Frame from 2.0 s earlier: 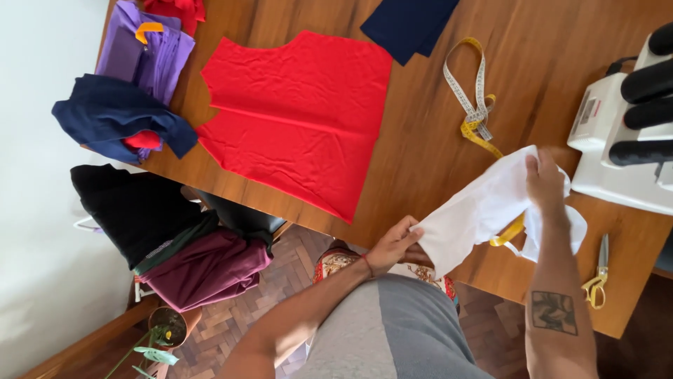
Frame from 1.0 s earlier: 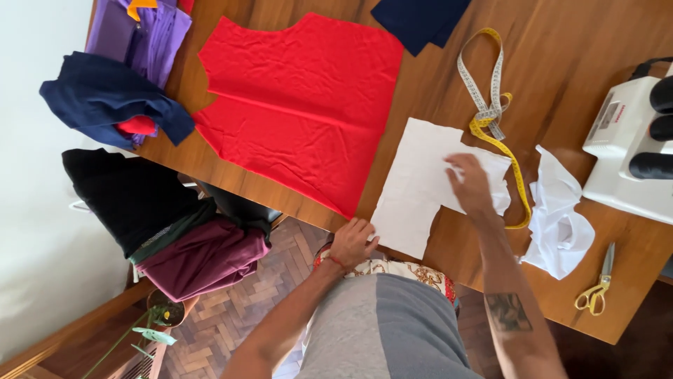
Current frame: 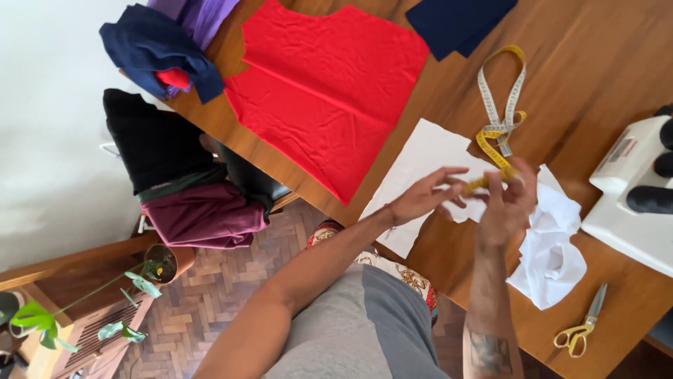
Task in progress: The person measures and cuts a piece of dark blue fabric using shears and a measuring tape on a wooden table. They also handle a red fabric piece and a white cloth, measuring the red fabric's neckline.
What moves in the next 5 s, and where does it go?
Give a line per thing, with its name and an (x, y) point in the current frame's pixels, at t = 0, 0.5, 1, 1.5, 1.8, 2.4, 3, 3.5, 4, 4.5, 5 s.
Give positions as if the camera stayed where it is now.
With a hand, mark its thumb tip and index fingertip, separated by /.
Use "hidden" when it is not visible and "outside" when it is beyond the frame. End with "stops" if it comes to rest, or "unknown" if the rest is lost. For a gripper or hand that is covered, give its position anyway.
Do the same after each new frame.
yellow and white measuring tape: (496, 135) (467, 105) (388, 53) (369, 46) (369, 45) (368, 41) (378, 43) (382, 42) (388, 44) (393, 50) (395, 48)
left hand: (462, 186)/(466, 168) (344, 73)/(347, 68) (264, 5)/(266, 3) (270, 1)/outside outside (283, 9)/(284, 6) (282, 5)/(284, 5) (297, 21)/(302, 17) (307, 25)/(313, 15) (309, 27)/(315, 16) (324, 33)/(328, 22)
right hand: (490, 170)/(515, 159) (354, 86)/(362, 73) (281, 15)/(283, 5) (284, 17)/(286, 13) (289, 18)/(290, 13) (289, 13)/(290, 11) (309, 24)/(315, 22) (316, 22)/(326, 20) (320, 22)/(331, 21) (337, 22)/(345, 21) (342, 10)/(349, 8)

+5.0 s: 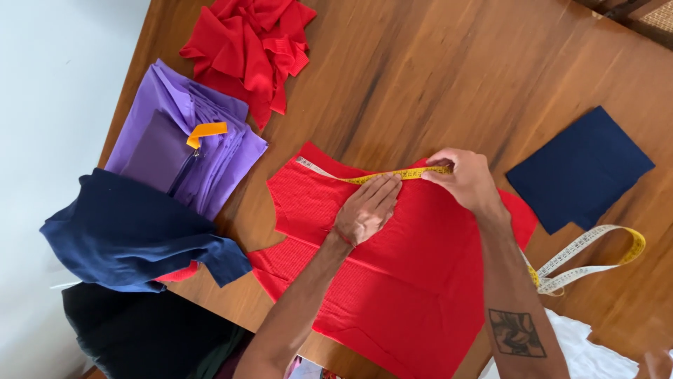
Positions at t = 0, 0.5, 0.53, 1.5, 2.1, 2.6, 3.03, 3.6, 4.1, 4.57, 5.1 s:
yellow and white measuring tape: (538, 278) (554, 262) (554, 261) (560, 246) (564, 255) (528, 293) outside outside outside outside outside
left hand: (396, 201)/(401, 186) (412, 203)/(416, 178) (413, 204)/(416, 177) (416, 204)/(418, 176) (416, 198)/(414, 174) (504, 289)/(508, 256) outside outside outside outside outside
right hand: (422, 173)/(426, 163) (426, 171)/(429, 157) (429, 171)/(431, 157) (421, 159)/(431, 156) (435, 175)/(438, 173) (504, 242)/(501, 246) outside outside outside outside outside

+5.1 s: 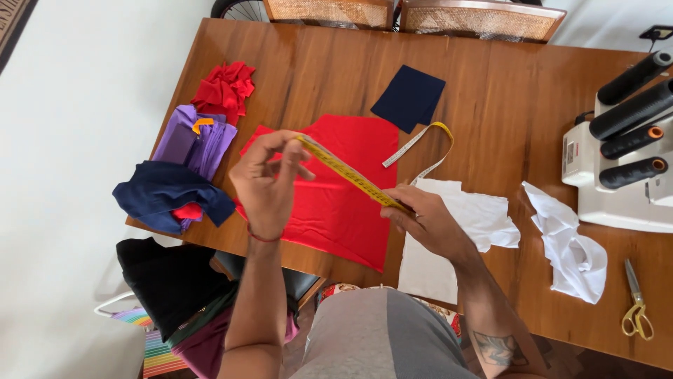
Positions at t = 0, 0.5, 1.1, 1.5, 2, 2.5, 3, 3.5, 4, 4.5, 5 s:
yellow and white measuring tape: (373, 192) (367, 192) (369, 189) (368, 188) (370, 188) (367, 188) (365, 187) (366, 187) (371, 186) (385, 179) (426, 201)
left hand: (293, 141)/(299, 137) (246, 139)/(256, 138) (232, 142)/(241, 139) (230, 142)/(239, 140) (230, 141)/(239, 140) (228, 145)/(238, 144) (233, 148)/(243, 148) (234, 149)/(243, 148) (240, 156)/(246, 151) (300, 181)/(294, 140) (424, 217)/(432, 178)
right hand: (383, 209)/(375, 196) (396, 214)/(388, 194) (409, 213)/(402, 195) (413, 216)/(405, 197) (418, 213)/(405, 194) (424, 211)/(410, 192) (427, 214)/(415, 196) (428, 214)/(417, 197) (426, 213)/(424, 198) (424, 201)/(421, 197) (445, 190)/(430, 192)

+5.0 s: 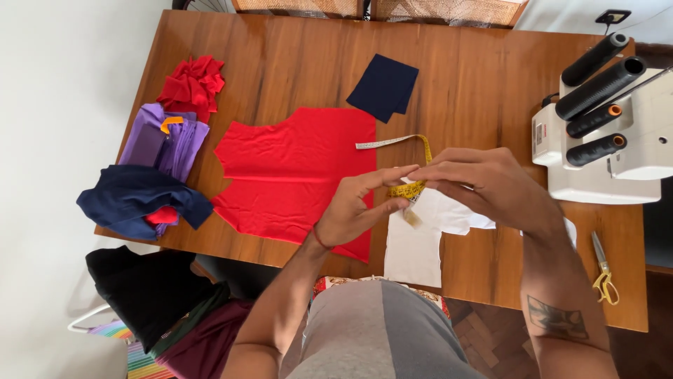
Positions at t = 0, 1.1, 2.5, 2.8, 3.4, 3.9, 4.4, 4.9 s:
yellow and white measuring tape: (410, 188) (449, 189) (316, 112) (287, 109) (286, 114) stops
left hand: (410, 205)/(415, 165) (433, 193)/(433, 184) (239, 136)/(238, 127) (236, 122)/(240, 122) (244, 121)/(257, 128) (246, 135)/(258, 130) (240, 134)/(257, 131) (245, 124)/(262, 128)
right hand: (429, 177)/(414, 179) (464, 190)/(452, 180) (322, 109)/(319, 105) (293, 99)/(295, 102) (294, 103)/(297, 108) stops

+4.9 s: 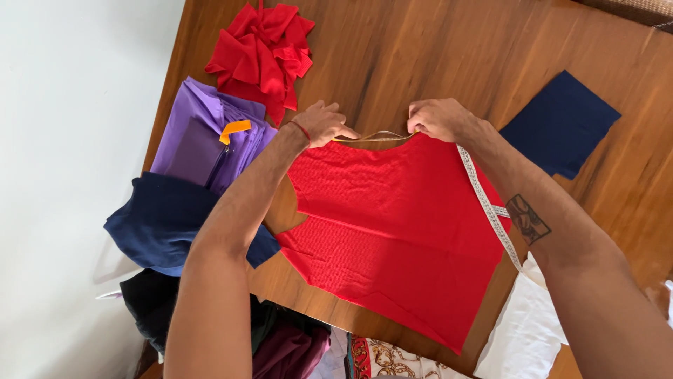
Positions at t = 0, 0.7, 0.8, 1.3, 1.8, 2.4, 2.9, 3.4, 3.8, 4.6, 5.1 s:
yellow and white measuring tape: (397, 137) (403, 143) (403, 142) (403, 142) (396, 138) (398, 139) (397, 144) (398, 145) (402, 128) (409, 114) (407, 118)
left hand: (335, 129)/(357, 138) (363, 156)/(379, 134) (370, 154)/(380, 140) (349, 150)/(372, 148) (328, 131)/(351, 134) (325, 132)/(345, 136) (331, 137)/(352, 144) (327, 138)/(350, 140) (317, 123)/(339, 114) (390, 121)/(397, 114) (389, 113)/(389, 115)
right hand: (416, 128)/(413, 133) (415, 132)/(412, 132) (416, 132)/(412, 133) (418, 133)/(412, 134) (420, 134)/(413, 134) (420, 133)/(417, 136) (416, 133)/(415, 137) (416, 135)/(416, 137) (419, 123)/(415, 124) (420, 114)/(411, 103) (404, 125)/(397, 112)

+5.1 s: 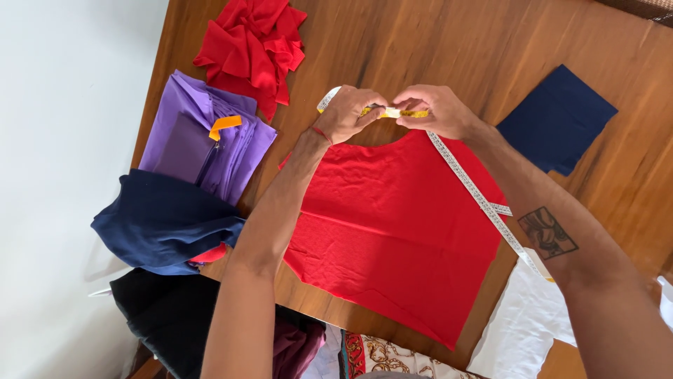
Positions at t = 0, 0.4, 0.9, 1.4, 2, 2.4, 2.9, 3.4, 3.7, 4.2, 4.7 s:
yellow and white measuring tape: (405, 113) (400, 117) (402, 119) (396, 127) (389, 137) (387, 140) (390, 141) (393, 140) (397, 133) (419, 140) (496, 266)
left hand: (386, 108)/(386, 110) (359, 122)/(358, 114) (339, 119)/(344, 113) (324, 123)/(336, 110) (320, 130)/(341, 138) (330, 133)/(348, 145) (329, 133)/(351, 142) (324, 132)/(351, 131) (323, 129)/(350, 125) (318, 135)/(342, 116) (386, 287)/(409, 248)
right hand: (402, 119)/(394, 106) (409, 119)/(409, 113) (412, 119)/(413, 114) (413, 125)/(413, 123) (405, 128)/(408, 132) (400, 131)/(405, 134) (402, 128)/(411, 129) (413, 127)/(415, 127) (415, 130)/(417, 126) (433, 150)/(444, 144) (518, 282)/(521, 282)

